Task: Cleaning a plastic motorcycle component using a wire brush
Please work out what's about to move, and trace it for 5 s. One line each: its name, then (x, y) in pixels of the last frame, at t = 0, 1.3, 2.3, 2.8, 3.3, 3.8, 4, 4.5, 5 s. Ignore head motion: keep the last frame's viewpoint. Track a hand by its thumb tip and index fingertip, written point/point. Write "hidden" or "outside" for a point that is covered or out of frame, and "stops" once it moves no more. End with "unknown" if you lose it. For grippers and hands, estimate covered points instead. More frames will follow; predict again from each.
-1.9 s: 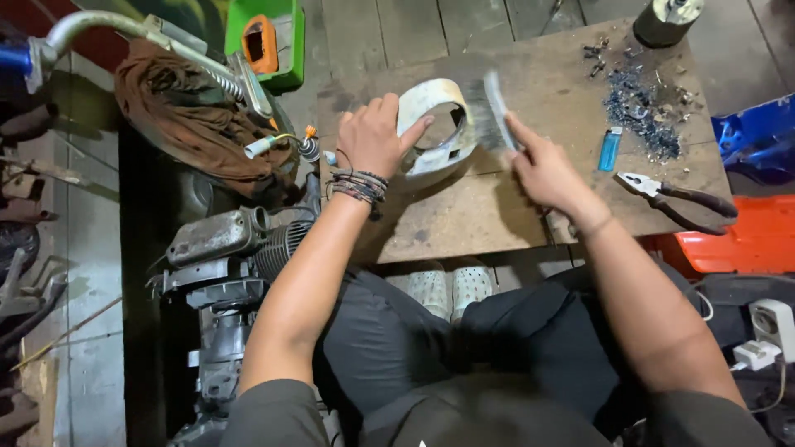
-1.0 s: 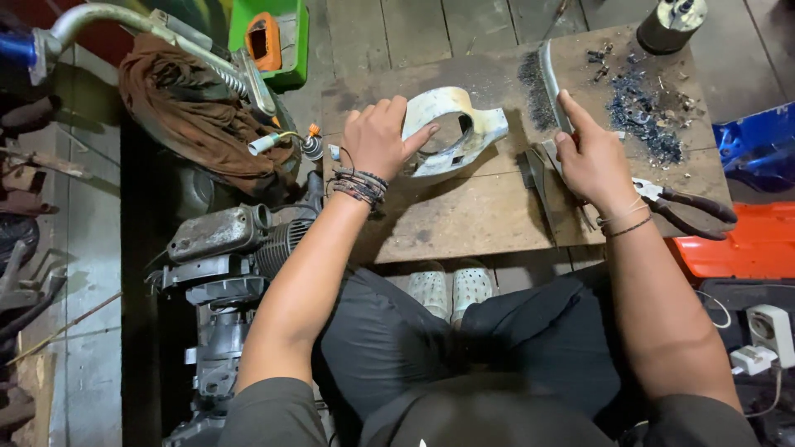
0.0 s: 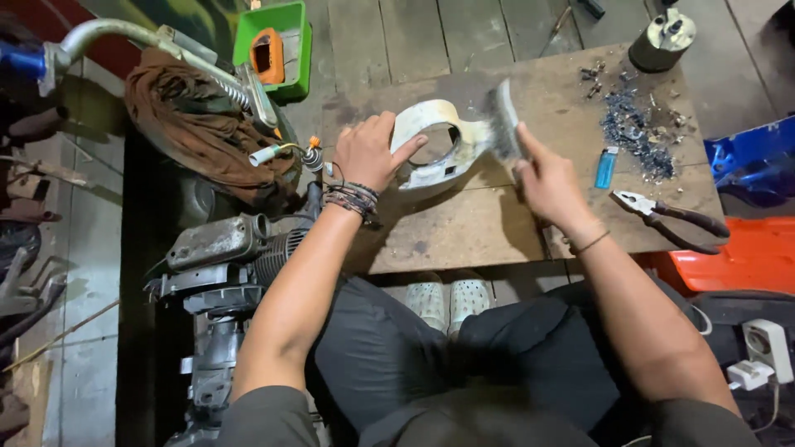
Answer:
wire brush: (512, 132) (514, 139) (525, 122) (503, 139) (543, 111) (556, 110) (556, 105) (518, 131) (538, 111)
right hand: (522, 166)/(516, 124) (535, 156)/(536, 111) (527, 151)/(524, 112) (508, 177)/(502, 135) (541, 149)/(542, 104) (559, 154)/(561, 107) (563, 150)/(564, 103) (529, 166)/(521, 126) (538, 146)/(548, 105)

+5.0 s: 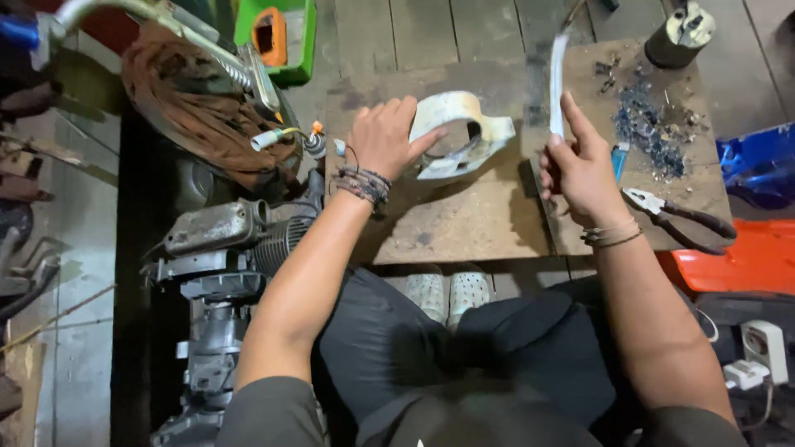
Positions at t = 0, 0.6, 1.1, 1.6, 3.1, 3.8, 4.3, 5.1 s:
wire brush: (555, 102) (558, 111) (555, 100) (514, 127) (516, 127) (550, 121) (566, 110) (562, 112)
right hand: (554, 138)/(567, 97) (556, 145)/(559, 102) (554, 141)/(566, 91) (520, 159)/(519, 115) (518, 159)/(515, 117) (546, 151)/(551, 109) (554, 147)/(562, 95) (557, 146)/(565, 99)

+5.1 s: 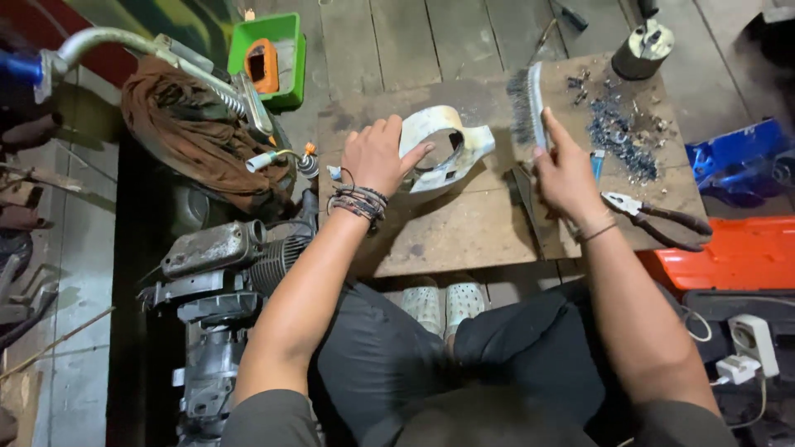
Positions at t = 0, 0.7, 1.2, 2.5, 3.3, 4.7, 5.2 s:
white plastic motorcycle handlebar cover: (425, 149) (430, 151) (411, 164) (400, 148) (407, 145) (426, 153) (429, 150)
wire brush: (535, 122) (502, 124) (510, 127) (480, 148) (465, 152) (507, 113) (485, 138)
left hand: (432, 148)/(395, 139) (435, 148)/(398, 137) (420, 163)/(384, 151) (416, 130)/(395, 134) (412, 120)/(393, 124) (415, 160)/(404, 133) (423, 159)/(407, 140)
right hand: (534, 154)/(537, 110) (514, 145)/(506, 130) (519, 152)/(513, 134) (486, 169)/(481, 162) (424, 207)/(470, 163) (503, 149)/(506, 117) (500, 174)/(487, 130)

